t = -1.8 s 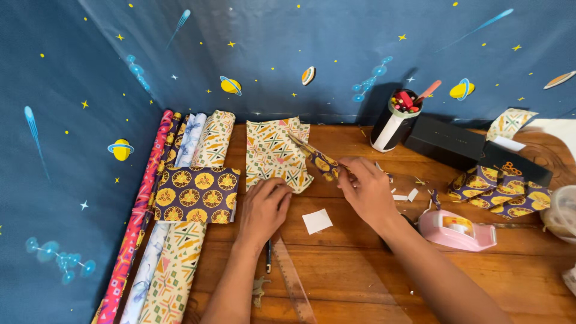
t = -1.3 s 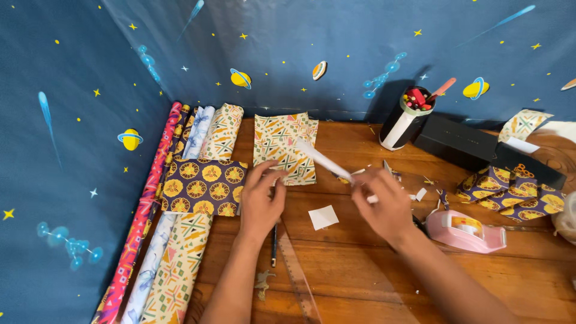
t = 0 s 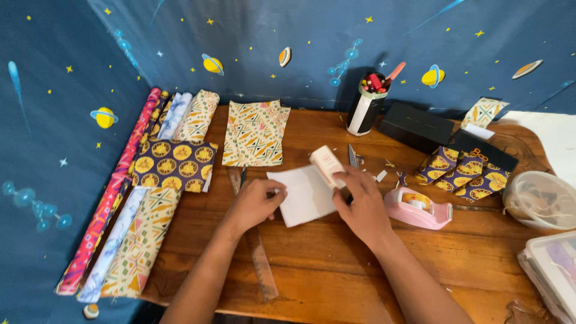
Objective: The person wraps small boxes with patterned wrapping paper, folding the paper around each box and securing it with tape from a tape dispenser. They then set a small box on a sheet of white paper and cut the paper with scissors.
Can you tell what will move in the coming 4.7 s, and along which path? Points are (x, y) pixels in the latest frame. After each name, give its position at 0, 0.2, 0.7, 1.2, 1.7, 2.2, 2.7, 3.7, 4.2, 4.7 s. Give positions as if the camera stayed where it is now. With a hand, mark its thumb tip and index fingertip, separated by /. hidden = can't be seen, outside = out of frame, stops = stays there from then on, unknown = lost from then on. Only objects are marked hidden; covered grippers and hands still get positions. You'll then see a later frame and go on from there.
small purple and gold wrapping paper sheet with white back: (304, 194) (303, 175) (307, 188) stops
small cream box with red print: (328, 167) (311, 177) (304, 190) (311, 195) (314, 201) (313, 206) (315, 209) stops
left hand: (285, 193)/(284, 190) (295, 201)/(289, 182) (295, 211)/(295, 204) (291, 197)/(300, 184) (298, 211)/(303, 191) (292, 209)/(302, 199) (293, 213)/(300, 203) (294, 214)/(303, 207) (295, 216)/(303, 207) (301, 223)/(303, 208)
right hand: (337, 192)/(338, 176) (325, 197)/(321, 182) (326, 202)/(316, 189) (334, 207)/(323, 195) (339, 211)/(323, 193) (338, 214)/(325, 201) (339, 216)/(327, 205) (341, 218)/(330, 207) (340, 219)/(329, 207) (330, 226)/(329, 208)

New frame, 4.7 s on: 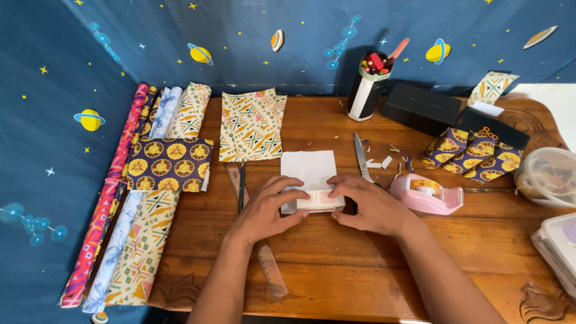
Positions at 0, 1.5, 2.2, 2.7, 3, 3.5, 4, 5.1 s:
small purple and gold wrapping paper sheet with white back: (310, 181) (310, 181) (310, 181) (310, 181) (310, 181) (310, 182) (316, 204) (242, 140)
small cream box with red print: (320, 201) (320, 189) (322, 195) (303, 194) (298, 192) (338, 156) (349, 170) (348, 190)
left hand: (304, 215)/(306, 199) (304, 196)/(307, 185) (293, 203)/(305, 197) (281, 203)/(281, 201) (275, 197)/(282, 174) (291, 200)/(299, 181) (308, 241)/(312, 210) (221, 162)/(220, 151)
right hand: (334, 216)/(332, 197) (330, 196)/(332, 185) (334, 207)/(331, 193) (308, 203)/(298, 191) (298, 205)/(281, 186) (338, 173)/(348, 157) (352, 181)/(368, 174) (299, 197)/(292, 181)

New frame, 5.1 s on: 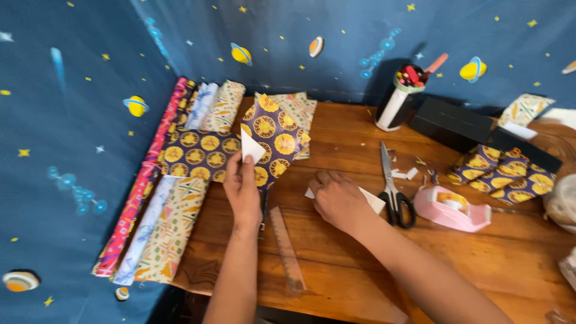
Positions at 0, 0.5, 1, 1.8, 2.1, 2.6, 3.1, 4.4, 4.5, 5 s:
small purple and gold wrapping paper sheet with white back: (274, 140) (275, 141) (266, 140) (341, 196) (339, 193) (340, 193) (339, 194) (331, 200) stops
small cream box with red print: (370, 201) (370, 201) (370, 201) (389, 181) (336, 203) (329, 216) (334, 218) stops
small white paper square: (311, 193) (308, 202) (287, 216) hidden hidden hidden hidden hidden hidden hidden
left hand: (248, 158)/(248, 149) (249, 156)/(246, 143) (246, 160)/(239, 144) (330, 216)/(332, 199) (295, 212)/(308, 192) (302, 207)/(319, 194) (304, 212)/(314, 195) (299, 212)/(312, 206) stops
right hand: (319, 200)/(314, 185) (308, 209)/(296, 195) (282, 222)/(280, 211) (384, 194)/(402, 178) (340, 221)/(349, 205) (350, 226)/(339, 215) (354, 229)/(343, 218) stops

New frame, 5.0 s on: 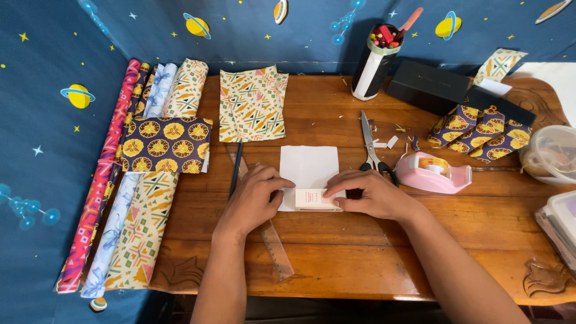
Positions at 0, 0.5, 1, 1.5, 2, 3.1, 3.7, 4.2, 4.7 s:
small cream box with red print: (318, 199) (318, 200) (319, 199) (321, 198) (308, 196) (287, 196) (290, 183) (303, 137) (304, 133)
left hand: (280, 194)/(292, 186) (294, 198)/(304, 189) (296, 196)/(306, 189) (297, 196)/(306, 190) (287, 197)/(289, 189) (255, 173)/(269, 158) (258, 166)/(264, 159) (284, 192)/(284, 180) (299, 200)/(289, 185)
right hand: (337, 205)/(327, 196) (337, 204)/(328, 197) (338, 203)/(328, 196) (338, 214)/(327, 196) (326, 210)/(314, 194) (289, 208)/(268, 186) (287, 203)/(277, 172) (299, 152)/(303, 120) (305, 146)/(306, 120)

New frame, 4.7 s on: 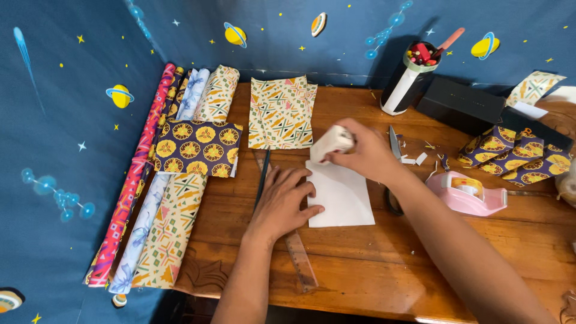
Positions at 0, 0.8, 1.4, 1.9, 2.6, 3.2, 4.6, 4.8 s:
small purple and gold wrapping paper sheet with white back: (339, 193) (325, 198) (343, 189) (364, 176) (346, 153) (350, 153) (348, 172) (347, 170)
small cream box with red print: (330, 145) (378, 159) (379, 163) (399, 158) (369, 174) (362, 176) (357, 172) (360, 169)
left hand: (320, 211)/(312, 195) (324, 187)/(323, 160) (335, 164)/(333, 149) (344, 166)/(337, 141) (328, 155)/(329, 140) (347, 179)/(336, 140) (320, 162)/(313, 144) (312, 174)/(322, 160)
right hand: (330, 157)/(332, 131) (374, 172)/(387, 146) (374, 181)/(390, 157) (385, 171)/(412, 153) (364, 187)/(376, 167) (377, 179)/(384, 149) (363, 186)/(369, 161) (366, 183)/(373, 158)

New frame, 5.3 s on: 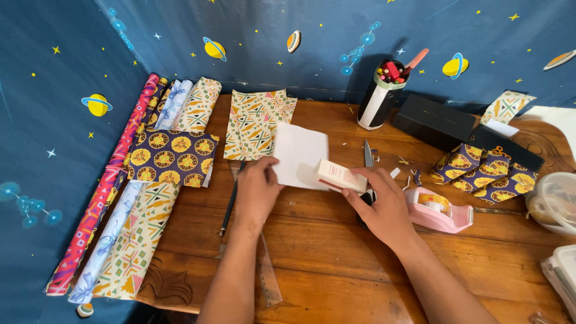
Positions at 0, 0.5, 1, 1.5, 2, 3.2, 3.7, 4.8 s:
small purple and gold wrapping paper sheet with white back: (300, 157) (291, 151) (298, 152) (280, 147) (266, 129) stops
small cream box with red print: (342, 177) (344, 175) (336, 183) (341, 177) (315, 198) (224, 165) stops
larger folded purple and gold wrapping paper sheet: (172, 158) (172, 158) (172, 158) (172, 158) (172, 158) (219, 145) (306, 195) (332, 212)
left hand: (273, 171)/(276, 160) (271, 178)/(274, 164) (284, 186)/(296, 171) (261, 162)/(268, 156) (260, 199)/(259, 178) (207, 164)/(196, 166) (274, 175)/(271, 168) (301, 208)/(299, 183)
right hand: (346, 191)/(354, 171) (349, 187)/(357, 169) (340, 193)/(348, 176) (345, 189)/(353, 172) (334, 205)/(339, 187) (255, 209)/(262, 163) (331, 194)/(332, 178) (365, 201)/(370, 184)

